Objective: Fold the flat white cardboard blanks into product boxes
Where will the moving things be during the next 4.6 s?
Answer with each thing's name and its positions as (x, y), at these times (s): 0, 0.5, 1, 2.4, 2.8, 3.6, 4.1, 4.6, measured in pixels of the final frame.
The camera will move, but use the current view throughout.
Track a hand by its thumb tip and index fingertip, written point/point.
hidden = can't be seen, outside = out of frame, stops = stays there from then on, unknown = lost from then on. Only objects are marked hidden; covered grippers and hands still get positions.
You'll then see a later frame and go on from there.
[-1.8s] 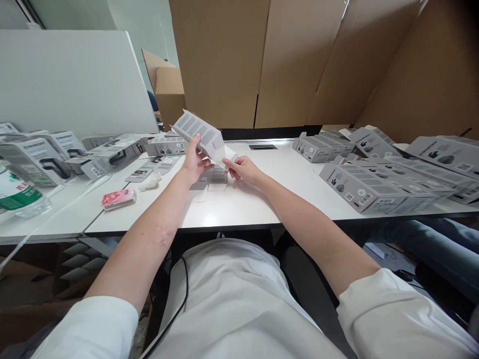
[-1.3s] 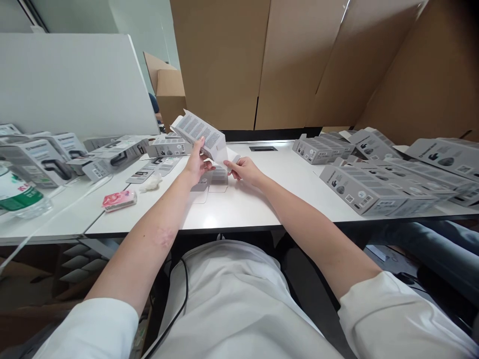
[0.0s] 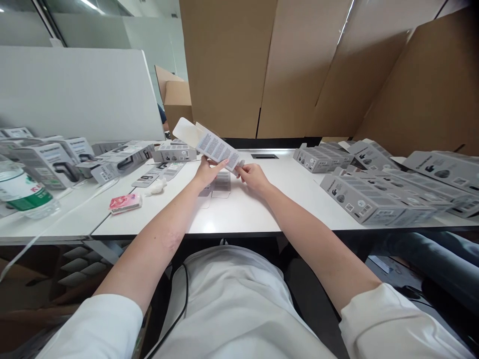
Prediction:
white printed cardboard product box: (213, 148) (210, 149) (200, 146) (212, 149) stops
left hand: (230, 162)/(217, 156) (226, 158)/(217, 157) (208, 142)/(210, 154) (222, 148)/(223, 158) (222, 149)/(223, 158) (220, 149)/(220, 158) (222, 151)/(223, 161) (224, 151)/(225, 160)
right hand: (230, 163)/(239, 179) (231, 167)/(238, 179) (229, 166)/(239, 145) (224, 166)/(233, 141) (224, 166)/(231, 141) (224, 168)/(232, 143) stops

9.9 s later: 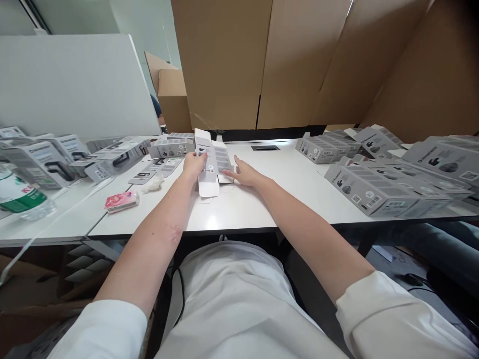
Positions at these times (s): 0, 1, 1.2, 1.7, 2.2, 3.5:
white printed cardboard box blank: (213, 163) (213, 155) (209, 146) (213, 137) (213, 138) (217, 148)
right hand: (220, 172)/(229, 156) (221, 166)/(222, 147) (222, 162)/(221, 145) (221, 163)/(217, 145) (219, 164)/(217, 147) unknown

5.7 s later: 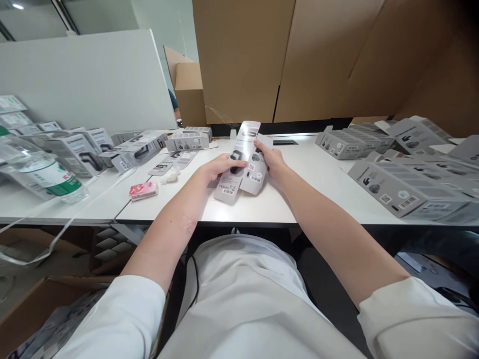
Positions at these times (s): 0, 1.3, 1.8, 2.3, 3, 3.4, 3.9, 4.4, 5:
white printed cardboard box blank: (245, 163) (243, 157) (243, 151) (238, 152) (237, 144) (239, 144) (247, 162) stops
left hand: (252, 169)/(242, 162) (249, 161)/(241, 157) (248, 154)/(236, 148) (238, 141)/(239, 144) (241, 141)/(235, 145) (244, 159)/(237, 148) (246, 171)/(242, 158) (247, 177)/(246, 164) (247, 176)/(246, 164)

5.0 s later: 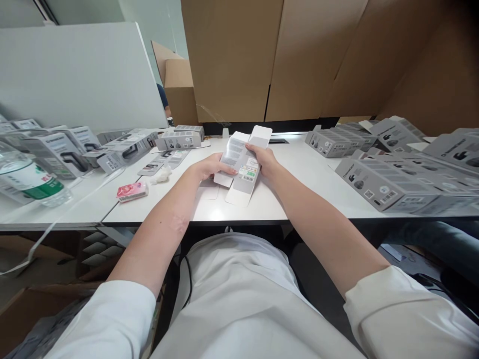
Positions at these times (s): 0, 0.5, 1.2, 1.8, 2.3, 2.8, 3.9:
white printed cardboard box blank: (242, 163) (243, 162) (236, 160) (234, 160) (225, 152) (226, 152) (221, 151)
left hand: (239, 175)/(239, 162) (241, 174)/(240, 163) (238, 159)/(233, 157) (234, 157)/(231, 153) (221, 151)/(218, 146) (221, 152)/(218, 146) (223, 153)/(219, 150)
right hand: (243, 145)/(247, 145) (245, 144)/(249, 143) (236, 151)/(239, 150) (234, 151)/(237, 152) (238, 152)/(242, 156) (240, 148)/(242, 152) (229, 137)/(233, 159)

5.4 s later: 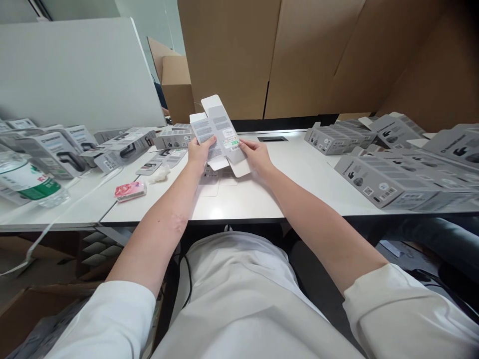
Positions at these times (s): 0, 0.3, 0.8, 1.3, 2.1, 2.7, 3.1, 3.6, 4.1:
left hand: (217, 136)/(210, 135) (216, 129)/(210, 132) (207, 122)/(222, 129) (198, 121)/(223, 132) (206, 121)/(228, 135) (205, 121)/(226, 136) (205, 122)/(225, 134) (197, 121)/(214, 128) (207, 124)/(210, 134)
right hand: (234, 141)/(234, 141) (235, 139)/(232, 137) (235, 135)/(230, 138) (240, 127)/(231, 139) (235, 132)/(224, 134) (229, 138)/(221, 139) (228, 139)/(221, 139) (217, 170)/(216, 142) (233, 136)/(232, 137)

